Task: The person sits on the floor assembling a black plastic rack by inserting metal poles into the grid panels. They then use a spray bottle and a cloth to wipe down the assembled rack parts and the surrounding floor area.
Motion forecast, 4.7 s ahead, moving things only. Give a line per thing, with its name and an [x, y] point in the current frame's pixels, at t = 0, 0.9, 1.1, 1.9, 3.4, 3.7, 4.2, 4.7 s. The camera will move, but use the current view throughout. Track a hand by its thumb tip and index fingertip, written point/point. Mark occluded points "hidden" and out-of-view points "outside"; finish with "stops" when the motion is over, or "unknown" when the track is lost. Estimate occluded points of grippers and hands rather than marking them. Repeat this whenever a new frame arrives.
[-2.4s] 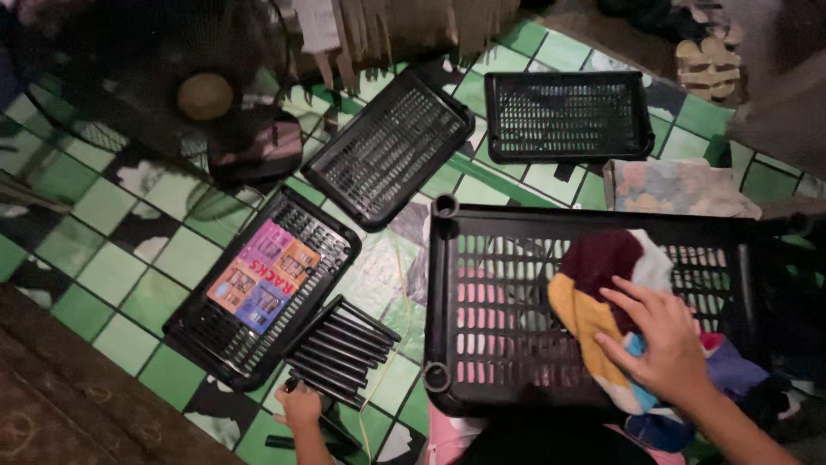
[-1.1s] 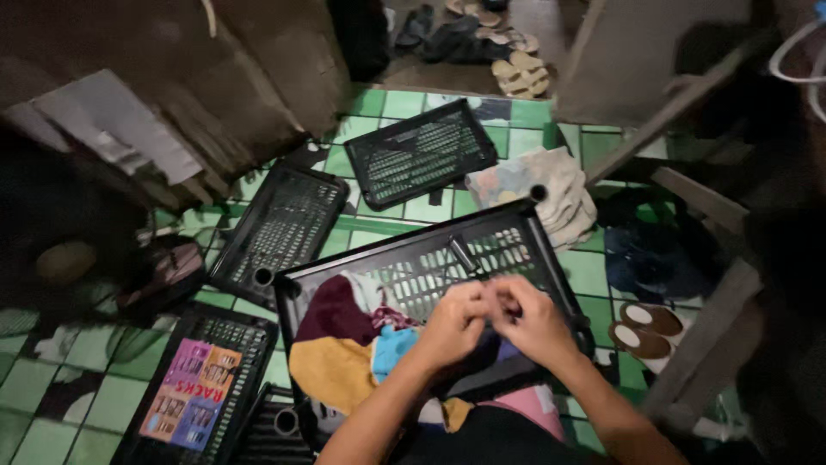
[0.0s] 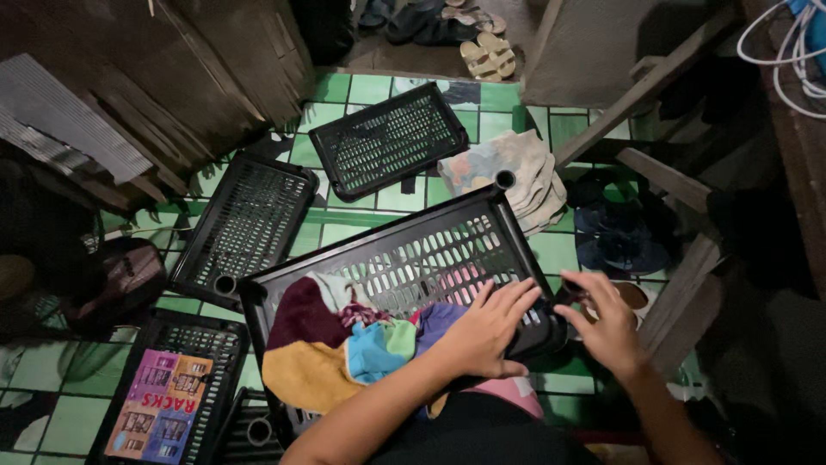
black plastic grid tray with feet: [403, 310] [404, 309] [401, 310] [395, 312] [344, 148] [380, 210] [379, 231] [355, 238]
multicolored patchwork cloth: [361, 346] [361, 346] [361, 346] [361, 346] [325, 396] [337, 382] [355, 380] [363, 343]
left hand: [523, 376]/[535, 291] [526, 379]/[564, 315] [526, 379]/[562, 313] [527, 375]/[551, 306] [307, 312]/[309, 281] [337, 317]/[350, 299] [353, 324]/[362, 314] [333, 288]/[335, 286]
right hand: [556, 307]/[565, 272] [580, 310]/[571, 280] [577, 300]/[552, 295] [578, 297]/[539, 295] [401, 234]/[407, 214] [374, 272]/[356, 251] [337, 311]/[331, 295] [369, 281]/[354, 293]

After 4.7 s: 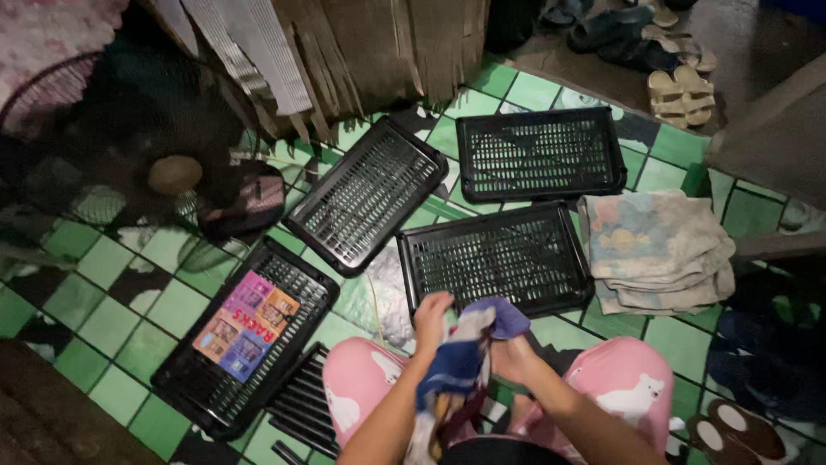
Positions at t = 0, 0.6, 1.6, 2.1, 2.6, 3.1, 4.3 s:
black plastic grid tray with feet: [494, 261] [490, 270] [488, 253] [488, 253] [488, 253] [488, 253] [487, 240]
multicolored patchwork cloth: [458, 368] [630, 317] [459, 342] [459, 344] [525, 382] [498, 373] [498, 373]
black rack pole: hidden hidden outside outside [279, 457] [268, 348] [416, 181]
black rack pole: [290, 455] [290, 455] [290, 455] outside outside [262, 353] [480, 277]
left hand: [449, 298]/[450, 295] [448, 305]/[445, 306] [317, 384]/[288, 377] outside [310, 457]/outside [313, 383]/[291, 377] [485, 294]/[484, 289]
right hand: [492, 311]/[468, 314] [669, 317]/[646, 308] [453, 389]/[438, 352] [437, 380]/[428, 341] [500, 381]/[505, 359] [472, 360]/[469, 335] [433, 182]/[439, 173]

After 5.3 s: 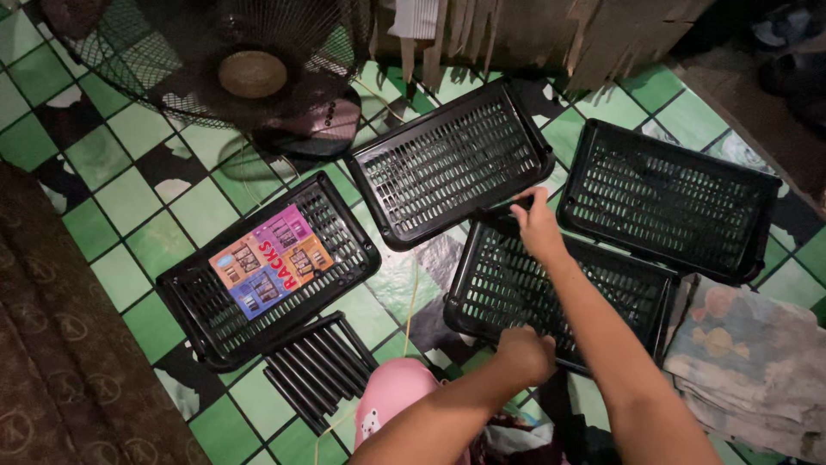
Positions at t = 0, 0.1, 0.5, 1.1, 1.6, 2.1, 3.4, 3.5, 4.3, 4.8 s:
black rack pole: [503, 207] [508, 204] [488, 209] stops
black rack pole: [547, 344] [547, 343] [547, 340] [524, 299] [528, 207] [524, 197] [453, 311] [441, 303] [455, 297] [456, 323]
black rack pole: [356, 354] [356, 354] [356, 354] [356, 354] [356, 354] [356, 354] [356, 354] [356, 354] [358, 332] [413, 285]
left hand: [546, 358]/[543, 350] [546, 361]/[543, 351] [544, 355]/[540, 350] [524, 320]/[521, 317] [497, 288]/[494, 255] [502, 312]/[500, 292] [303, 395]/[305, 379] [303, 416]/[300, 398] [372, 349]/[367, 336] [387, 313]/[403, 297]
right hand: [515, 207]/[528, 195] [521, 202]/[535, 191] [490, 206]/[499, 191] [516, 234]/[522, 211] [534, 236]/[548, 231] [520, 231]/[535, 207] [466, 316]/[468, 309] [454, 308]/[453, 305] [465, 303]/[461, 295] [454, 338]/[459, 311]

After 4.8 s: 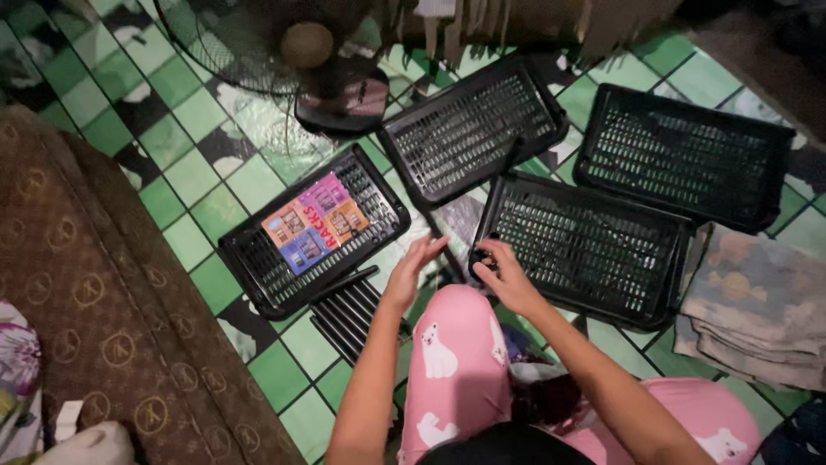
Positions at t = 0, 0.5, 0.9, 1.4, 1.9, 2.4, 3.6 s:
black plastic grid tray with feet: [583, 249] [583, 249] [583, 249] [583, 249] [583, 249] [583, 249] [569, 262]
black rack pole: [441, 243] [515, 264] [514, 274] [506, 257] [577, 282] [683, 319] [694, 331]
left hand: [421, 248]/[434, 238] [458, 255]/[463, 241] [450, 250]/[449, 231] [459, 238]/[448, 222] [567, 296]/[563, 270] [572, 337]/[578, 313] [487, 263]/[486, 247]
right hand: [478, 265]/[482, 244] [526, 292]/[539, 286] [524, 302]/[541, 298] [513, 297]/[530, 295] [552, 308]/[577, 261] [691, 327]/[697, 319] [704, 326]/[717, 330]

